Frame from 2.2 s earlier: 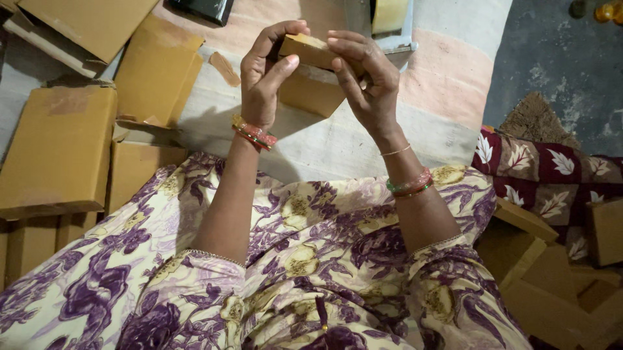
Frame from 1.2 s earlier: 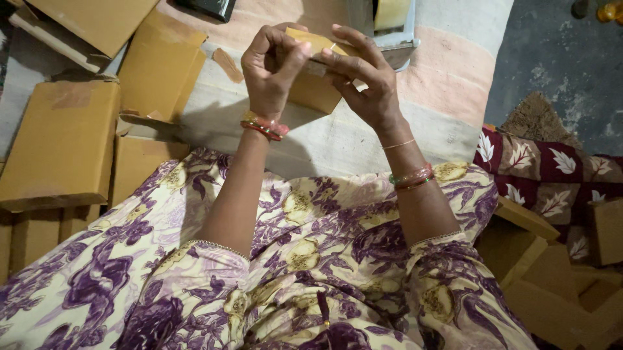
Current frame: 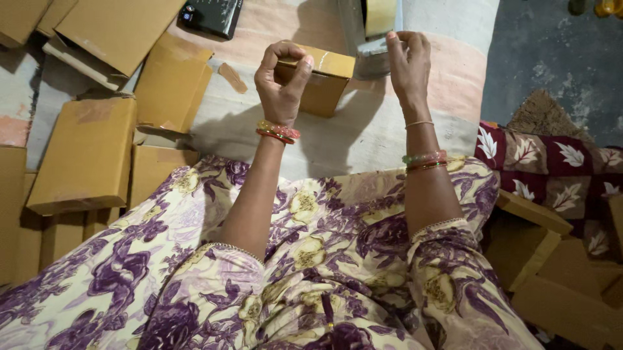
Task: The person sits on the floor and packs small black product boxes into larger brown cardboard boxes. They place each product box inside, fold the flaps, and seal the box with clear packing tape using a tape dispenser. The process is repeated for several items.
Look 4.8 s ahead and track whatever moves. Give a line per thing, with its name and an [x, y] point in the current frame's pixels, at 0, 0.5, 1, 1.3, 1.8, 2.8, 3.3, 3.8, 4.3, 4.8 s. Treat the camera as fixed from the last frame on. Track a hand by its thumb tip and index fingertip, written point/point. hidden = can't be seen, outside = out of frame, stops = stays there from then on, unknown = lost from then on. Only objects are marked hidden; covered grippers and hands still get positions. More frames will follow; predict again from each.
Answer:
left hand: [308, 58]/[300, 54] [308, 58]/[298, 54] [306, 56]/[299, 53] [311, 51]/[304, 49] [330, 69]/[320, 48] [317, 62]/[309, 42] [316, 62]/[303, 45] [326, 76]/[307, 49] [324, 57]/[312, 56] [302, 41]/[297, 38]
right hand: [393, 35]/[397, 38] [397, 38]/[396, 40] [386, 63]/[389, 69] [388, 65]/[394, 67] [411, 57]/[415, 55] [322, 56]/[325, 39] [325, 72]/[334, 33] [324, 70]/[329, 43] [328, 62]/[333, 43] [329, 59]/[321, 40]

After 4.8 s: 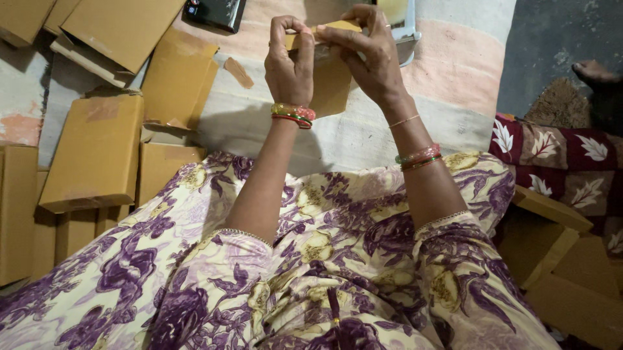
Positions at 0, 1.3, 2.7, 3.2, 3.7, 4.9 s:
brown cardboard box: [326, 70] [275, 65] [285, 79] [301, 83] [295, 64] [295, 93]
left hand: [307, 32]/[302, 29] [223, 64]/[211, 58] [255, 98]/[235, 77] [256, 99]/[256, 108] [216, 79]/[241, 83] [263, 95]/[247, 97]
right hand: [334, 50]/[326, 30] [333, 70]/[352, 39] [303, 92]/[330, 54] [287, 98]/[300, 57] [361, 35]/[354, 20] [315, 87]/[345, 65]

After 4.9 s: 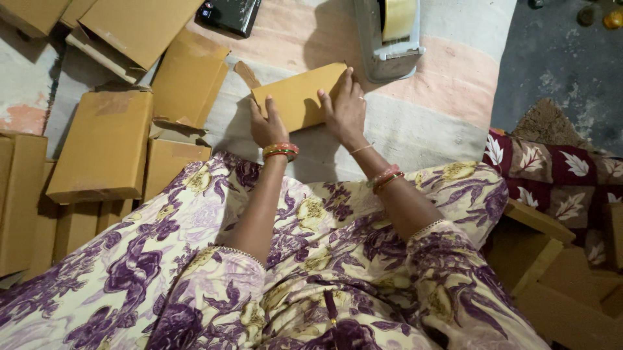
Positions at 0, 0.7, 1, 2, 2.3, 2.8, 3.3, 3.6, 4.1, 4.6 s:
brown cardboard box: [302, 97] [301, 97] [308, 97] [491, 77] outside outside [595, 232] stops
left hand: [269, 97]/[252, 99] [260, 97]/[248, 86] [272, 103]/[251, 83] [256, 95]/[259, 93] [261, 99]/[261, 96] [263, 101]/[262, 95] [207, 91]/[224, 92] [184, 97]/[214, 99] [236, 45]/[249, 48] [253, 14]/[258, 28]
right hand: [321, 92]/[352, 70] [308, 104]/[321, 72] [280, 130]/[283, 91] [488, 103]/[549, 87] [556, 189]/[599, 199] [491, 231]/[508, 233] [513, 72]/[529, 61] [389, 81]/[394, 70] [375, 83]/[377, 76] [365, 80]/[368, 74]

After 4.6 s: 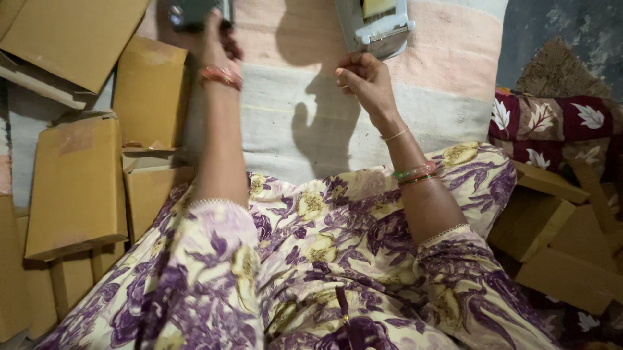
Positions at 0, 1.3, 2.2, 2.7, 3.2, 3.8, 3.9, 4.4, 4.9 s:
black smart watch box: [198, 13] [278, 72] [278, 65] [278, 67] [276, 81] [274, 80] [274, 80] [276, 80] [289, 78]
left hand: [217, 15]/[225, 29] [274, 105]/[279, 102] [277, 101]/[279, 102] [275, 96]/[279, 103] [261, 87]/[270, 92] [251, 88]/[252, 85] [250, 87]/[254, 85] [262, 90]/[259, 89] [274, 93]/[277, 103]
right hand: [340, 71]/[342, 65] [291, 117]/[304, 65] [289, 112]/[304, 61] [291, 113]/[304, 62] [295, 127]/[286, 70] [307, 126]/[307, 53] [309, 125]/[305, 54] [306, 127]/[306, 58] [315, 87]/[321, 73]

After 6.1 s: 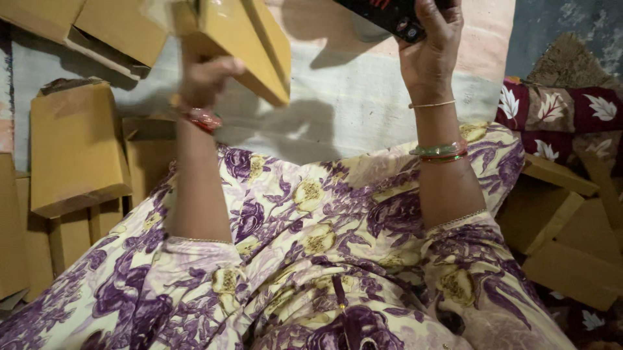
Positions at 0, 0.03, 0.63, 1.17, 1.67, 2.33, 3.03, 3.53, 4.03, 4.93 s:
black smart watch box: [387, 14] [390, 13] [362, 17] [405, 25] [369, 23] [382, 27] [371, 28] [363, 29] [343, 35] [245, 26]
brown cardboard box: [243, 47] [251, 50] [280, 48] [293, 59] [282, 63] [293, 63] [297, 62] [290, 62] [292, 66] [261, 66]
left hand: [237, 61]/[233, 25] [247, 65]/[243, 27] [272, 33]/[245, 0] [285, 37]/[280, 7] [243, 30]/[263, 22] [268, 11]/[272, 39] [272, 9]/[266, 25] [255, 5]/[235, 48] [254, 6]/[236, 43] [196, 23]/[221, 41]
right hand: outside [428, 2]/outside [461, 0]/outside [493, 24]/[528, 2] [444, 20]/[458, 1] [453, 25]/[463, 5] unknown

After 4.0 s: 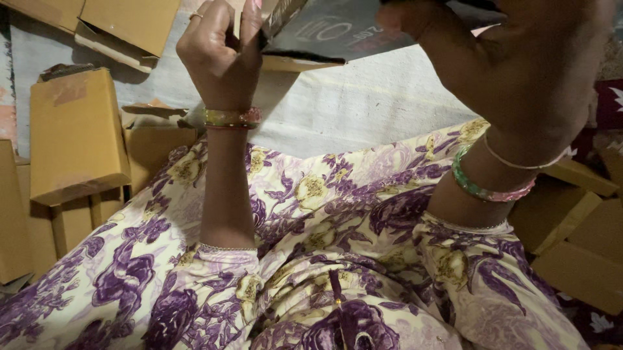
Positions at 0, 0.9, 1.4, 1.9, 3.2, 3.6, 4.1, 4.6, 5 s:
black smart watch box: [341, 29] [239, 21] [243, 19] [256, 25] [247, 33] [265, 39] hidden hidden hidden
brown cardboard box: [290, 61] [259, 62] [258, 60] [256, 57] [249, 53] [263, 49] [251, 48] stops
left hand: outside/[232, 38] [191, 17]/[218, 36] [185, 12]/[218, 28] [220, 16]/[223, 15] [191, 48]/[197, 42] [223, 33]/[209, 17] [220, 47]/[215, 15] [233, 33]/[220, 15] [225, 27]/[221, 19]
right hand: [423, 31]/[416, 12] [266, 33]/outside [275, 34]/[266, 7] [274, 60]/[262, 22] [287, 56]/[303, 0] [302, 29]/outside [283, 32]/[272, 12] [288, 28]/[277, 8] [293, 30]/[275, 8]

